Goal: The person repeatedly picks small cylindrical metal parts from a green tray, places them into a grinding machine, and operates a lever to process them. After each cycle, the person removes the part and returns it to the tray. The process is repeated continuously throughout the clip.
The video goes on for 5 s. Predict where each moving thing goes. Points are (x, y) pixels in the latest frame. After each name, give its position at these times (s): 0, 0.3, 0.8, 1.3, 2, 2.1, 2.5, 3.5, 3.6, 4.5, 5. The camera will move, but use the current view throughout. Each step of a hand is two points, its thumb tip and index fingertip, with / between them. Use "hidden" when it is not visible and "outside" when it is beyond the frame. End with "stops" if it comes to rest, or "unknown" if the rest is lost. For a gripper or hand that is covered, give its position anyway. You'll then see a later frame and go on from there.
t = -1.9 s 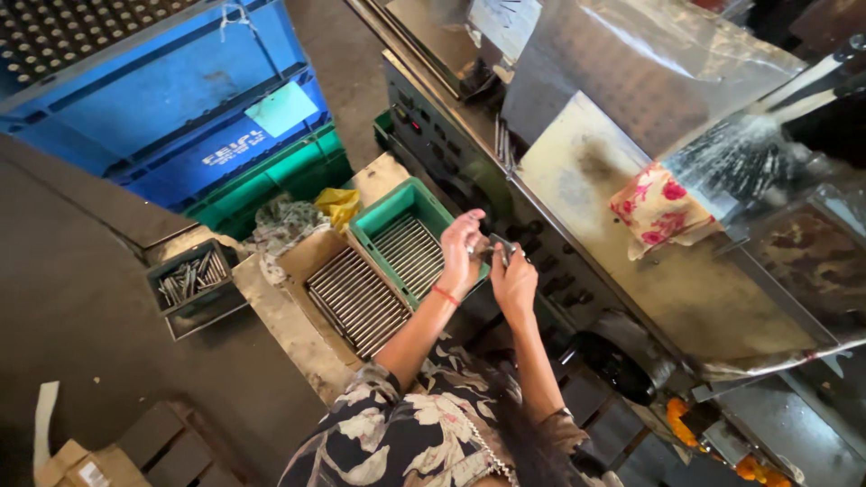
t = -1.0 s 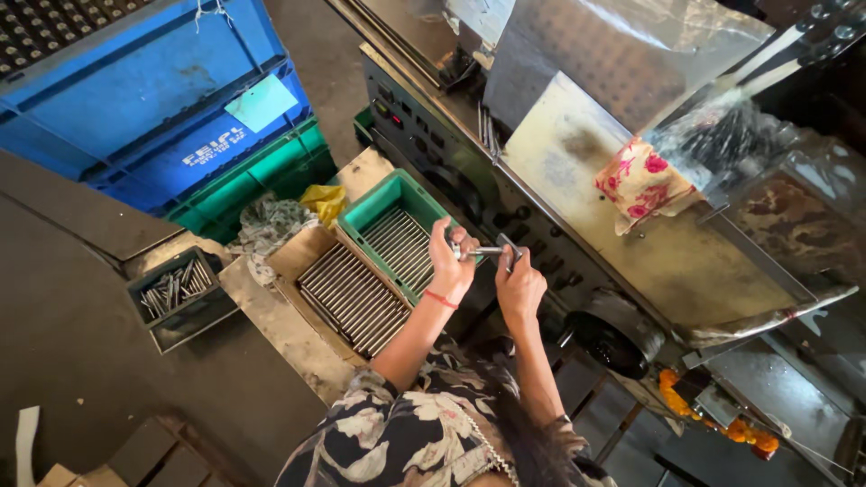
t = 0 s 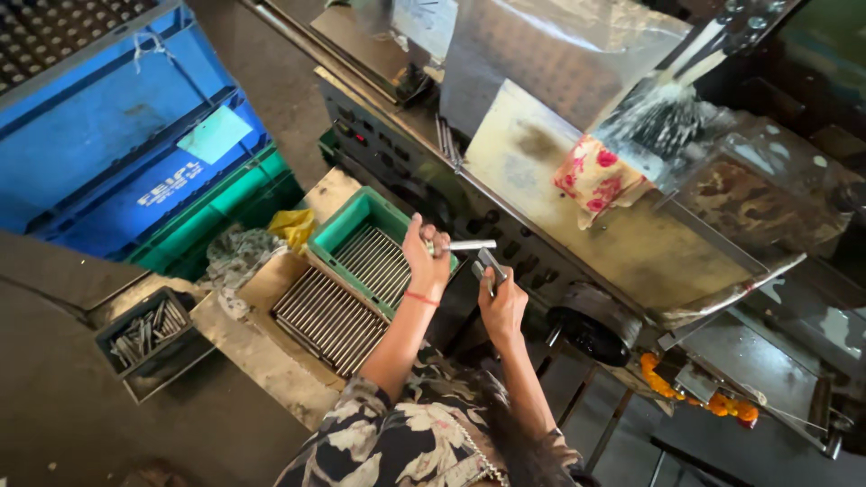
flat steel snap gauge: (491, 266) (505, 260) (723, 235) (709, 230) stops
steel rod: (464, 245) (476, 255) (438, 252) (459, 239) (402, 254) (397, 249) (403, 252) (430, 282) (430, 294) hidden hidden
small steel ring clamp (drive dog): (432, 246) (449, 248) (418, 226) (461, 229) (402, 250) (396, 247) (402, 250) (420, 235) (444, 206) (515, 281) (496, 288)
thin steel key wrench: hidden hidden hidden (497, 240) (438, 242) (429, 240) (431, 239) (443, 232) (469, 213) (540, 293) (522, 301)
left hand: (421, 214)/(422, 233) (442, 215)/(442, 231) (439, 220)/(435, 230) (483, 223)/(469, 242) (426, 236)/(410, 255) (417, 230)/(409, 252) (421, 235)/(419, 250) (424, 231)/(431, 251) (445, 241)/(443, 255) (289, 286)/(267, 289) (326, 347)/(323, 343)
right hand: (486, 269)/(492, 272) (503, 260)/(508, 267) (710, 222)/(721, 232) (512, 241)/(503, 249) (445, 240)/(435, 247) (441, 237)/(428, 241) (435, 238)/(428, 240) (440, 230)/(444, 226) (470, 216)/(472, 214) (537, 290)/(542, 291) (518, 300)/(523, 295)

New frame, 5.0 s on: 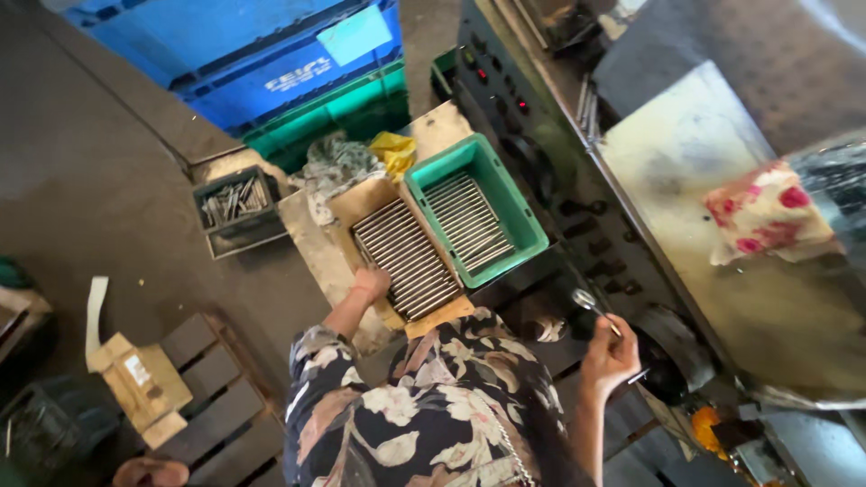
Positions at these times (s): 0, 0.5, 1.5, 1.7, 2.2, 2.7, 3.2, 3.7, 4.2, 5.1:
steel rod: hidden hidden (566, 300) (586, 293) (585, 284) (609, 288) (625, 299) (664, 297) (854, 245) (864, 135)
small steel ring clamp (drive dog): (583, 298) (574, 304) (601, 271) (606, 279) (627, 262) (625, 283) (669, 290) (720, 281) outside (854, 98)
thin steel key wrench: (608, 322) (600, 330) (630, 308) (639, 314) (660, 307) (654, 321) (691, 344) (759, 330) hidden hidden
left hand: (388, 283)/(386, 278) (391, 271)/(386, 260) (614, 297)/(623, 277) (632, 311)/(631, 287) (662, 295)/(651, 284) (668, 312)/(659, 302) (706, 321)/(699, 313) (782, 312)/(764, 304) outside outside
right hand: (604, 320)/(611, 316) (595, 330)/(602, 326) (635, 312)/(639, 305) (648, 324)/(639, 314) (669, 313)/(651, 309) (658, 325)/(667, 318) (670, 350)/(655, 350) (752, 334)/(714, 338) outside outside

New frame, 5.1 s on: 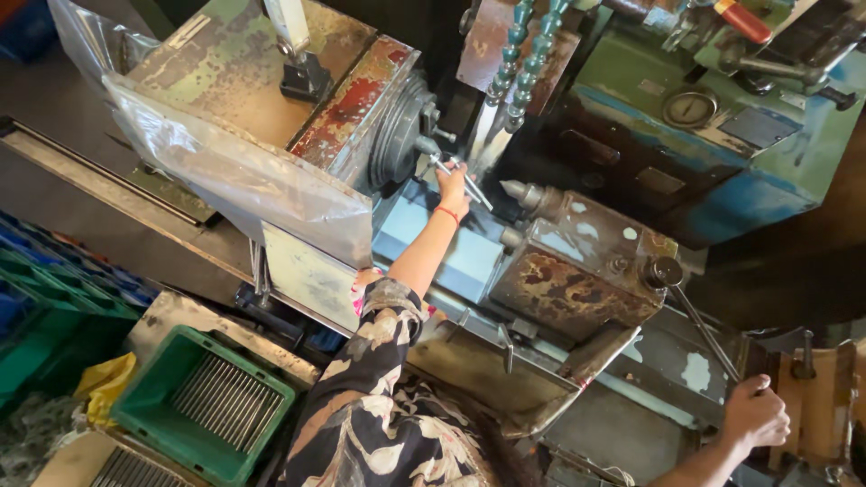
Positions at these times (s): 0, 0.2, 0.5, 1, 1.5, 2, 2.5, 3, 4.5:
steel rod: (457, 177) (454, 174) (454, 177) (455, 174) (454, 175) (441, 326) (282, 416) (283, 384) (312, 401)
small steel ring clamp (drive dog): (428, 166) (426, 166) (426, 164) (426, 164) (427, 165) (435, 336) (283, 419) (287, 386) (319, 381)
long steel tailstock lever: (706, 334) (704, 333) (701, 336) (697, 340) (703, 345) (697, 380) stops
left hand: (468, 150)/(453, 148) (464, 151)/(445, 148) (466, 152)/(447, 147) (464, 147)/(443, 144) (461, 145)/(446, 149) (459, 348)/(461, 342) (307, 412)/(303, 415) (303, 383)/(297, 393) (336, 382)/(333, 391)
right hand: (768, 372)/(759, 386) (765, 375)/(755, 389) (764, 375)/(752, 396) (747, 376)/(737, 403) (753, 391)/(752, 403) (502, 411)/(508, 396) (432, 441)/(429, 442) (493, 422)/(482, 413) (524, 440)/(518, 429)

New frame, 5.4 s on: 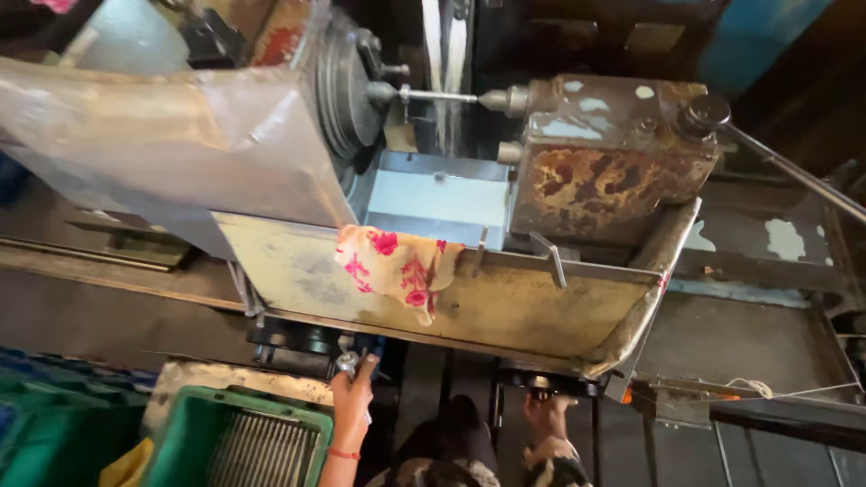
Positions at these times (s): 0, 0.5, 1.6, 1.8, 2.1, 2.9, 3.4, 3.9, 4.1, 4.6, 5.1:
steel rod: (357, 392) (366, 333) (338, 369) (281, 386) (234, 430) outside (253, 463) hidden hidden hidden hidden
steel rod: hidden hidden hidden hidden hidden hidden hidden hidden hidden outside (295, 464)
small steel ring clamp (drive dog): (348, 363) (366, 329) (348, 354) (283, 374) (232, 424) outside (159, 420) (348, 440) (368, 449) (368, 481) (368, 471)
thin steel key wrench: hidden hidden (405, 359) (350, 374) (266, 411) (207, 468) (209, 417) (383, 450) (404, 462) outside (414, 481)
left hand: (371, 358)/(365, 372) (390, 327)/(389, 348) (360, 362)/(333, 358) (282, 386)/(291, 384) (254, 405)/(267, 425) (163, 467)/outside (261, 455)/(258, 456) outside outside outside (306, 472)/(316, 442)
right hand: (568, 390)/(557, 382) (691, 405)/(674, 394) (404, 362)/(397, 348) (358, 375)/(356, 384) (282, 405)/(283, 426) (200, 465)/(204, 465) (212, 421)/(215, 416) (385, 451)/(388, 443) (406, 462)/(407, 451) outside/(404, 486) outside/(414, 474)

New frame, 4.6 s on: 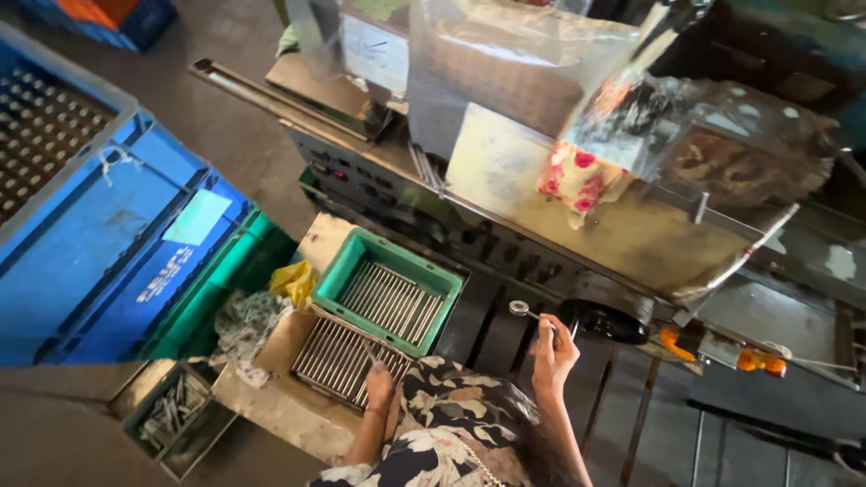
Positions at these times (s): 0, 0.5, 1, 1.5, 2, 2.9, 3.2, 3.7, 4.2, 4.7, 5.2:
steel rod: (372, 357) (490, 279) (600, 328) (624, 373) (608, 348) (608, 381) (593, 363) (513, 355) (444, 268) (630, 140) (635, 101)
small steel ring clamp (drive dog): (520, 307) (546, 289) (614, 314) (623, 363) (616, 325) (631, 337) (613, 336) (534, 302) (449, 260) (645, 96) hidden
thin steel key wrench: (543, 319) (574, 301) (638, 335) (632, 361) (638, 342) (661, 375) (632, 361) (575, 323) (637, 315) hidden hidden
long steel tailstock lever: outside outside outside outside outside outside outside outside outside outside (864, 205)
left hand: (383, 349)/(389, 359) (497, 283)/(504, 271) (619, 333)/(619, 311) (634, 391)/(635, 368) (650, 342)/(635, 340) (655, 351)/(642, 345) (639, 343)/(624, 343) (545, 300)/(533, 305) (463, 266)/(451, 257) (663, 103)/(658, 101) (647, 49)/(624, 50)
right hand: (544, 322)/(542, 316) (577, 306)/(572, 299) (643, 343)/(644, 333) (641, 354)/(632, 374) (646, 348)/(643, 343) (654, 388)/(640, 391) (633, 363)/(619, 382) (572, 329)/(586, 345) (624, 298)/(624, 315) outside outside

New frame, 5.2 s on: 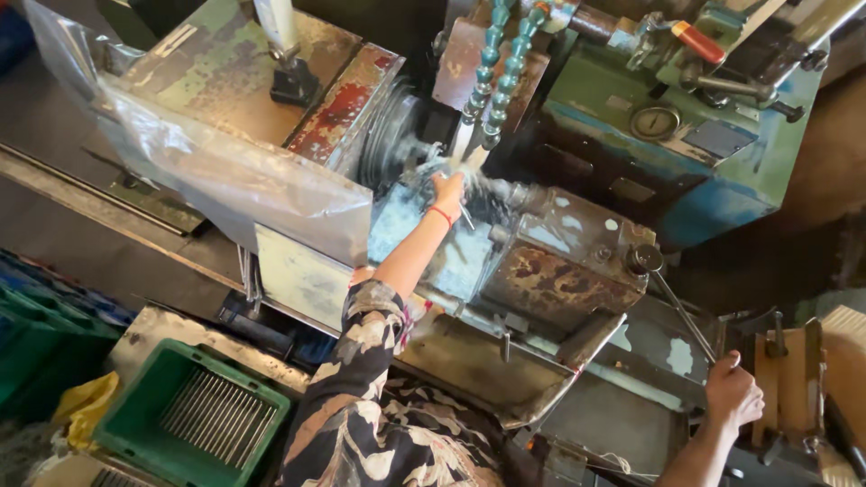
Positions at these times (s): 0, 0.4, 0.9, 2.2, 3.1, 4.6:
flat steel snap gauge: (505, 342) (505, 342) (505, 342) (505, 342) (505, 342) (274, 425)
steel rod: hidden hidden (458, 171) (455, 176) (442, 177) (262, 400)
steel rod: (463, 210) (458, 210) (461, 208) (465, 180) (461, 169) hidden
small steel ring clamp (drive dog): hidden hidden (430, 160) (436, 162) (426, 160) (232, 400)
long steel tailstock lever: (685, 318) (685, 319) (685, 322) (688, 321) (697, 338) hidden
left hand: (468, 160)/(449, 157) (466, 164)/(456, 163) (464, 164)/(458, 159) (468, 157)/(451, 152) (448, 138)/(432, 145) (222, 378)/(227, 358)
right hand: (734, 341)/(728, 369) (742, 354)/(729, 374) (741, 359)/(735, 374) (750, 355)/(738, 369) (735, 421)/(710, 429) (282, 414)/(288, 411)

